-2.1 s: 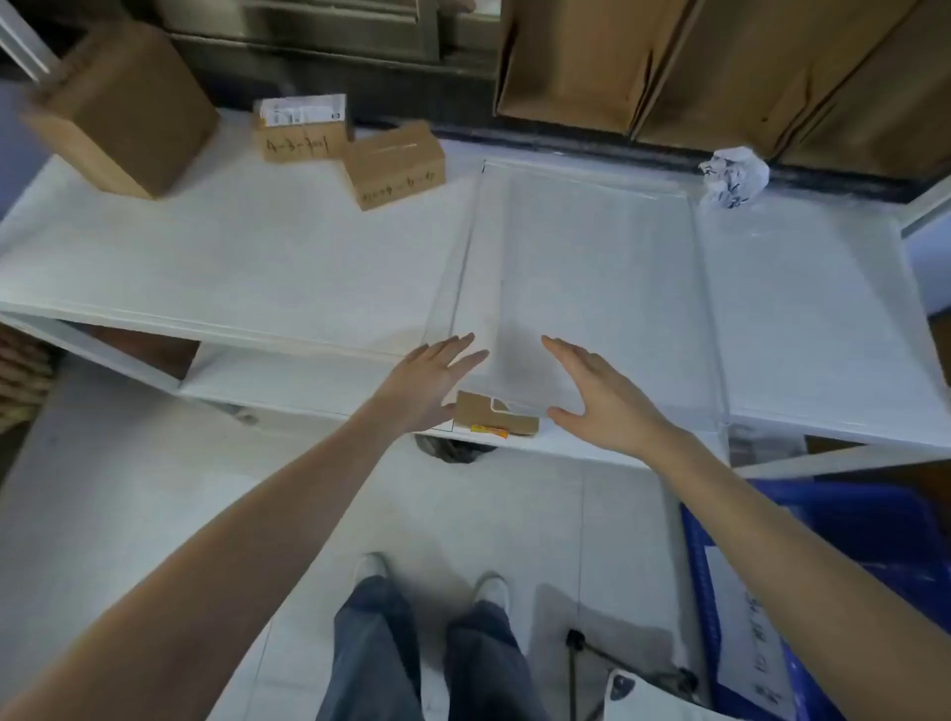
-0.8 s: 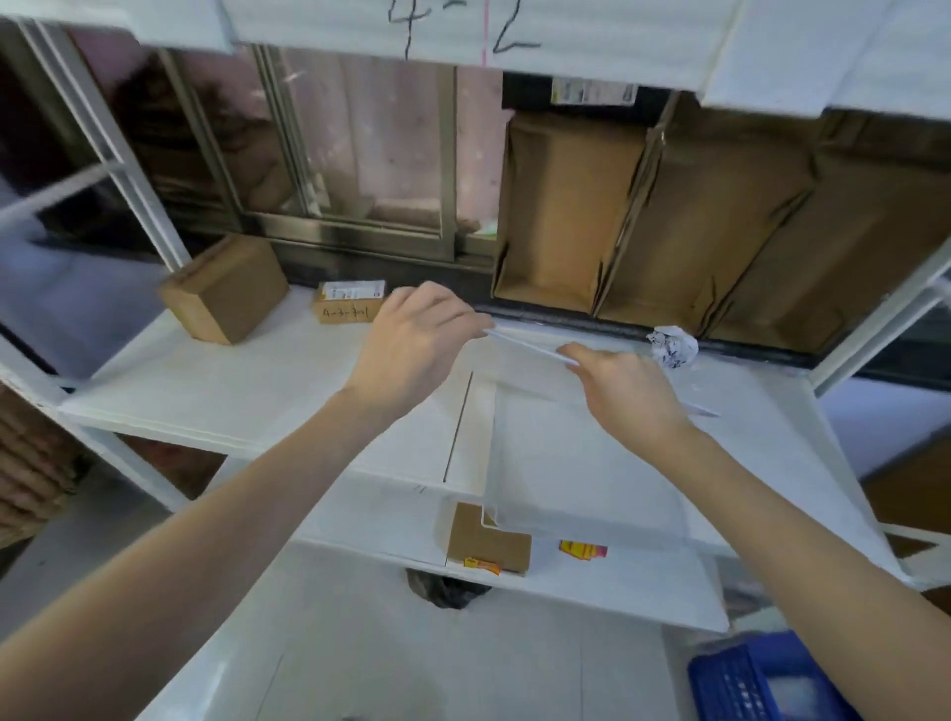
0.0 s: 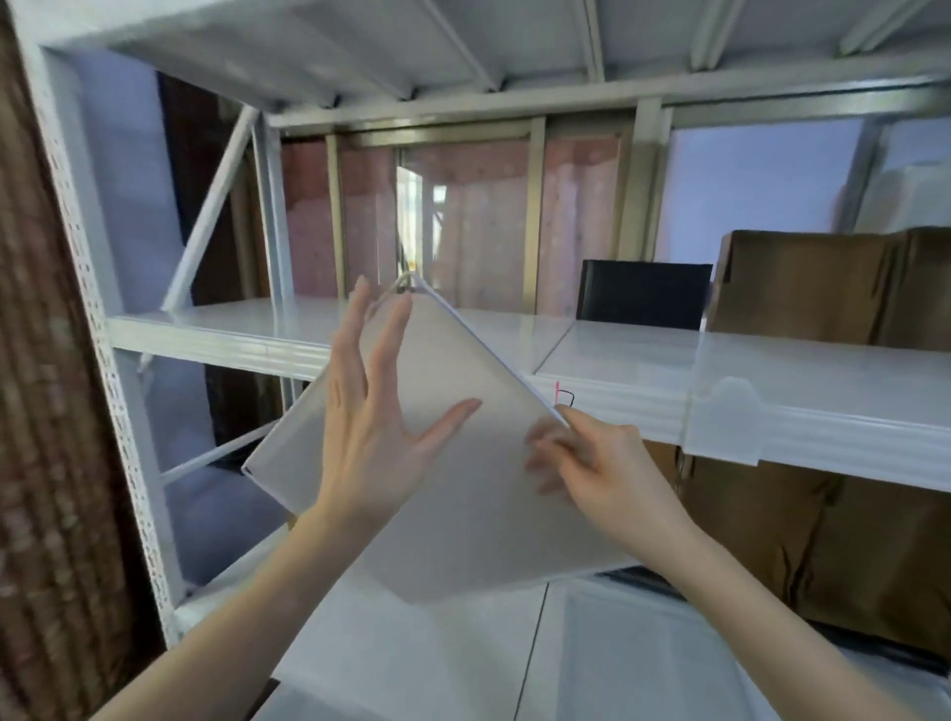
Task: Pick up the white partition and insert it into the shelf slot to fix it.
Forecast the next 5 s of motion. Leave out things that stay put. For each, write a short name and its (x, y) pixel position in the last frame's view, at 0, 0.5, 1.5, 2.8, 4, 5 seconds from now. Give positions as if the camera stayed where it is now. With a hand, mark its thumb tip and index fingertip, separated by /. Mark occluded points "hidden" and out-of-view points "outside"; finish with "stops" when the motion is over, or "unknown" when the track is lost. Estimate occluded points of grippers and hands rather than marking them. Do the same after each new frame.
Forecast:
translucent white partition panel: (438, 453) (324, 236) (353, 193) (395, 197) (416, 207) (436, 225)
left hand: (475, 392)/(401, 289) (390, 328)/(329, 250) (327, 193)/(379, 202) (381, 213)/(358, 232) (403, 229)/(377, 252) (414, 248)/(390, 280)
right hand: (545, 446)/(529, 453) (436, 265)/(415, 228) (337, 248)/(322, 229) (370, 268)/(368, 274) (398, 284)/(397, 306) (406, 312)/(415, 327)

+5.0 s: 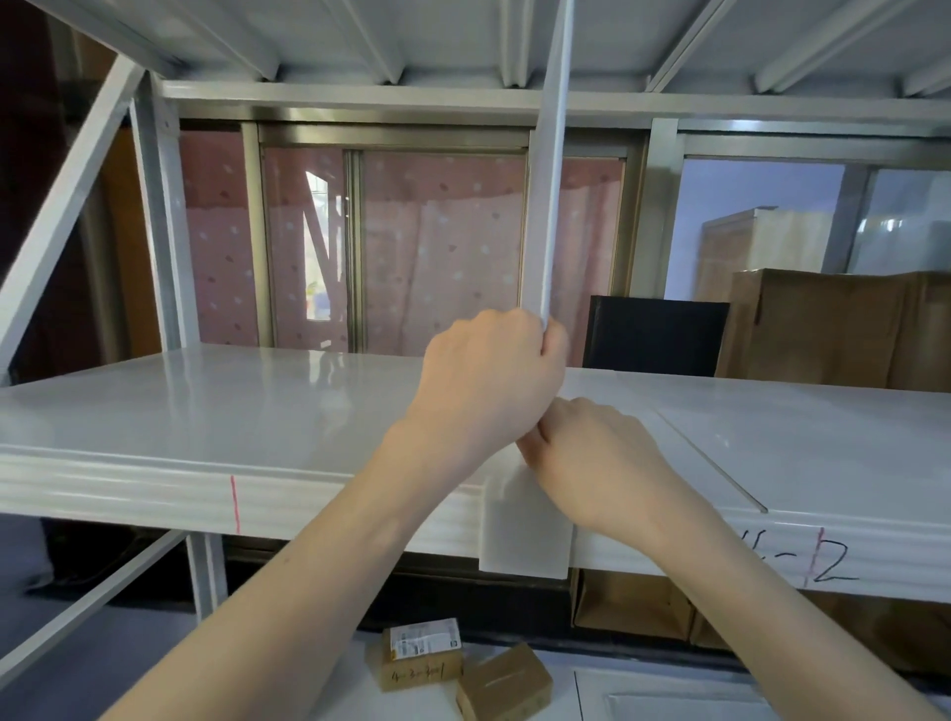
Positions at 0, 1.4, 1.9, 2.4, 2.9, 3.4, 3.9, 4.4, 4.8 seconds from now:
translucent white partition panel: (541, 260) (537, 265) (533, 289) (506, 286) (401, 268) (362, 278) (326, 281) (321, 256) (331, 257)
white plastic slot holder: (525, 528) (524, 526) (524, 525) (486, 524) (357, 512) (306, 510) (258, 505) (245, 508) (272, 518)
left hand: (549, 302)/(523, 363) (540, 493)/(519, 477) (539, 490)/(510, 478) (500, 483)/(474, 481) (367, 471)/(352, 466) (315, 467)/(304, 464) (268, 462)/(257, 460) (260, 464)/(272, 399) (303, 445)/(283, 305)
right hand: (522, 409)/(532, 432) (531, 491)/(526, 478) (525, 488)/(527, 482) (488, 478)/(488, 475) (360, 467)/(367, 466) (311, 462)/(316, 465) (265, 456)/(275, 459) (267, 469)/(274, 448) (364, 473)/(361, 371)

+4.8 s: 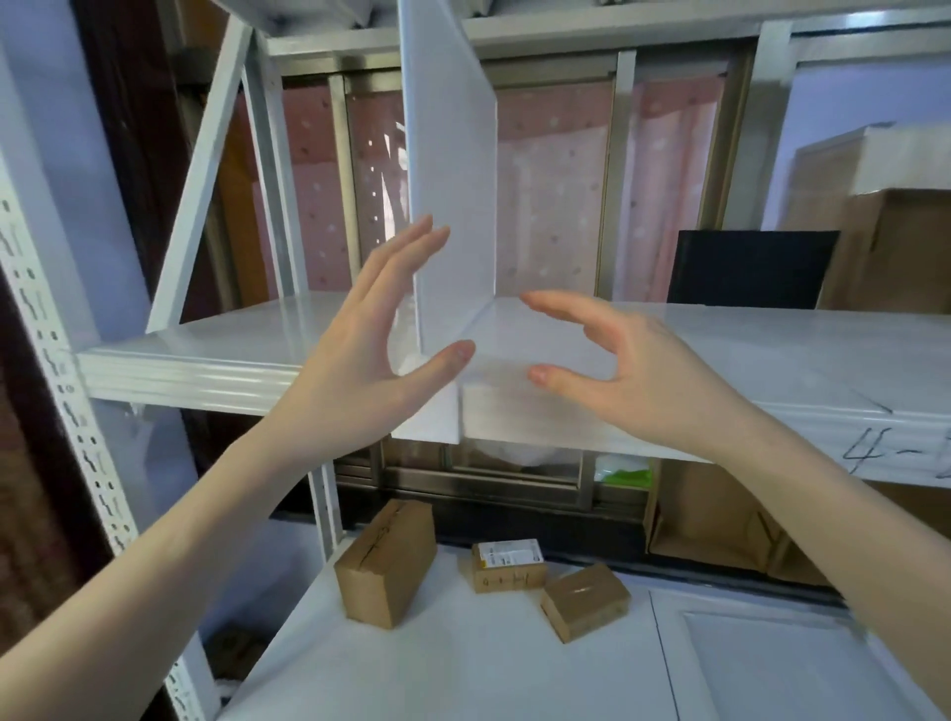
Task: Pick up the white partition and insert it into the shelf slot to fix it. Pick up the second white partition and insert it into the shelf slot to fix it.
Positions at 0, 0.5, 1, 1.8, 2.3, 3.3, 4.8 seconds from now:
translucent white partition panel: (788, 669) (788, 669) (788, 669) (788, 669) (788, 669) (845, 713) (895, 219)
left hand: (477, 339)/(455, 224) (800, 441)/(801, 293) outside outside outside outside unknown
right hand: (523, 365)/(511, 283) (842, 436)/(820, 313) outside outside outside outside unknown

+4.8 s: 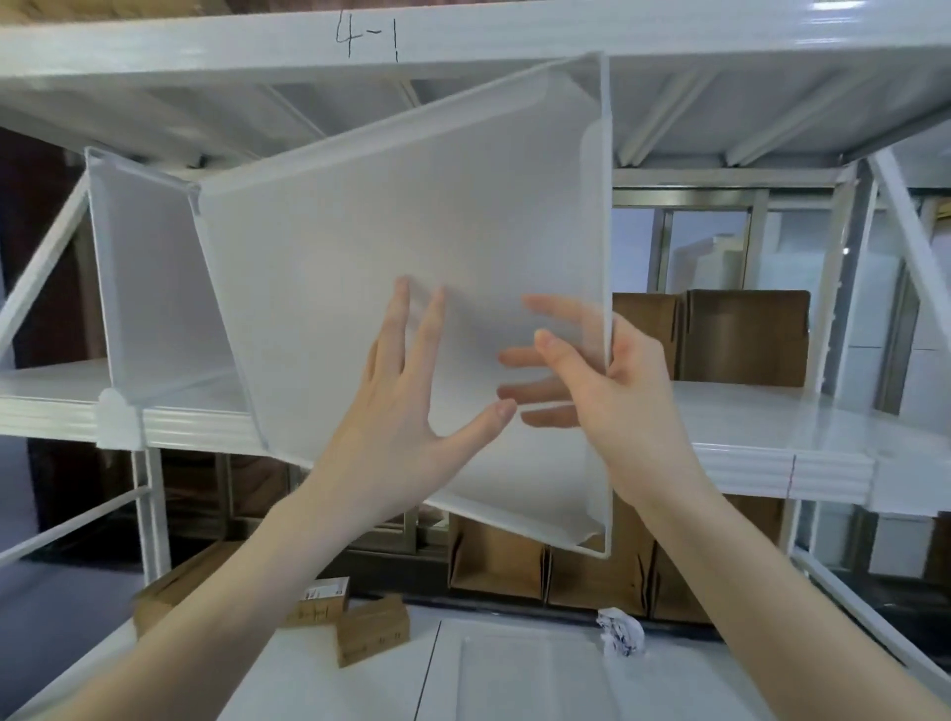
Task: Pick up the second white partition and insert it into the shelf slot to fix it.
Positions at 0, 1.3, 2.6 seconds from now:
translucent white partition panel: (423, 312) (495, 260) (553, 275)
left hand: (526, 407)/(448, 271) (558, 268)/(506, 235) (548, 289)/(543, 305)
right hand: (541, 329)/(526, 293) (498, 346)/(495, 298) (537, 346)/(522, 337)

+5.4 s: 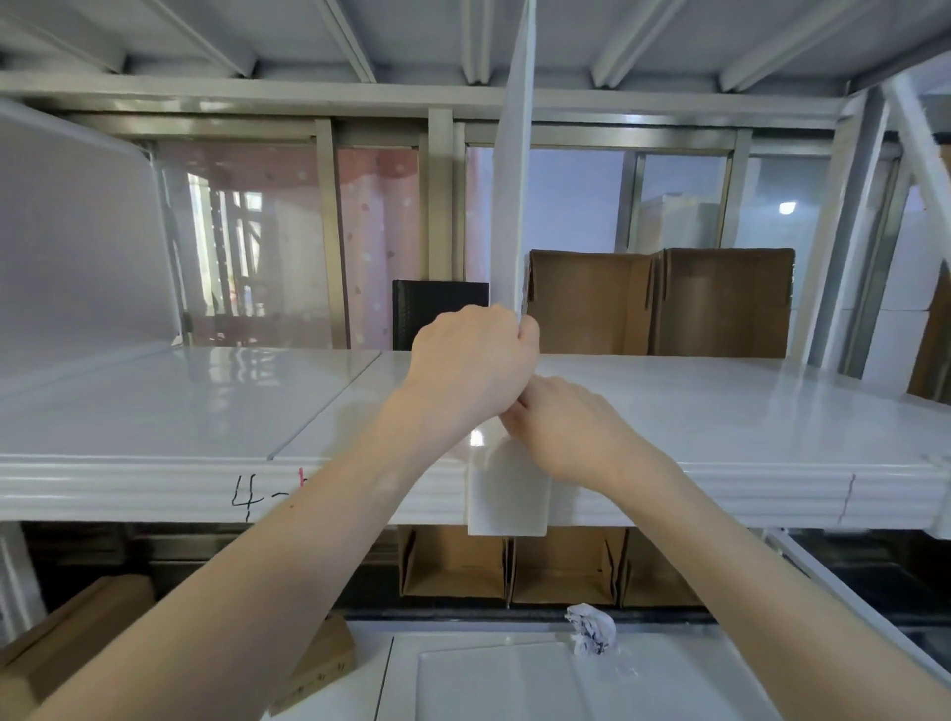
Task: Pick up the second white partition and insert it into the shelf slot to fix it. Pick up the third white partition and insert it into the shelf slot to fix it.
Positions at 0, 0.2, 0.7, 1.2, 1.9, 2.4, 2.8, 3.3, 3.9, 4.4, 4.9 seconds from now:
translucent white partition panel: (511, 260) (507, 252) (507, 240) (477, 255) (361, 275) (339, 278) (339, 275) (351, 302) stops
white plastic slot holder: (507, 494) (507, 494) (508, 495) (492, 494) (373, 491) (343, 492) stops
left hand: (524, 301)/(503, 347) (553, 337)/(504, 395) (519, 447)/(509, 438) (497, 443)/(486, 438) (377, 442)/(359, 444) (344, 439)/(330, 441) (345, 445)/(323, 450) (310, 444)/(329, 382) (511, 684)/(546, 579) outside outside
right hand: (496, 389)/(507, 411) (483, 410)/(498, 422) (505, 452)/(506, 446) (484, 452)/(488, 453) (361, 445)/(367, 448) (331, 445)/(337, 448) (324, 447)/(340, 450) (334, 471)/(331, 383) (588, 634)/(573, 496) outside outside

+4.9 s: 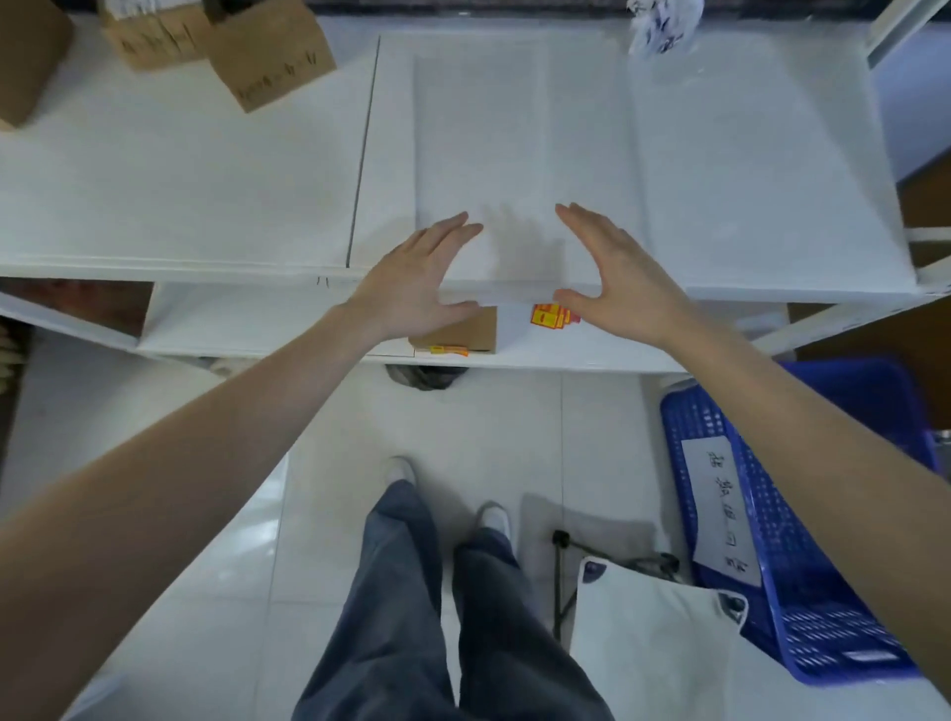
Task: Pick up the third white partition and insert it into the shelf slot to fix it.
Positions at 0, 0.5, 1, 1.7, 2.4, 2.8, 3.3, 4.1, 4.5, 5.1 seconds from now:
translucent white partition panel: (528, 171) (528, 171) (542, 145) (534, 26) hidden hidden hidden hidden hidden hidden
left hand: (477, 302)/(478, 220) (470, 312)/(504, 247) (475, 228)/(502, 205) unknown
right hand: (559, 293)/(560, 207) (547, 309)/(546, 229) (564, 273)/(559, 183) outside unknown

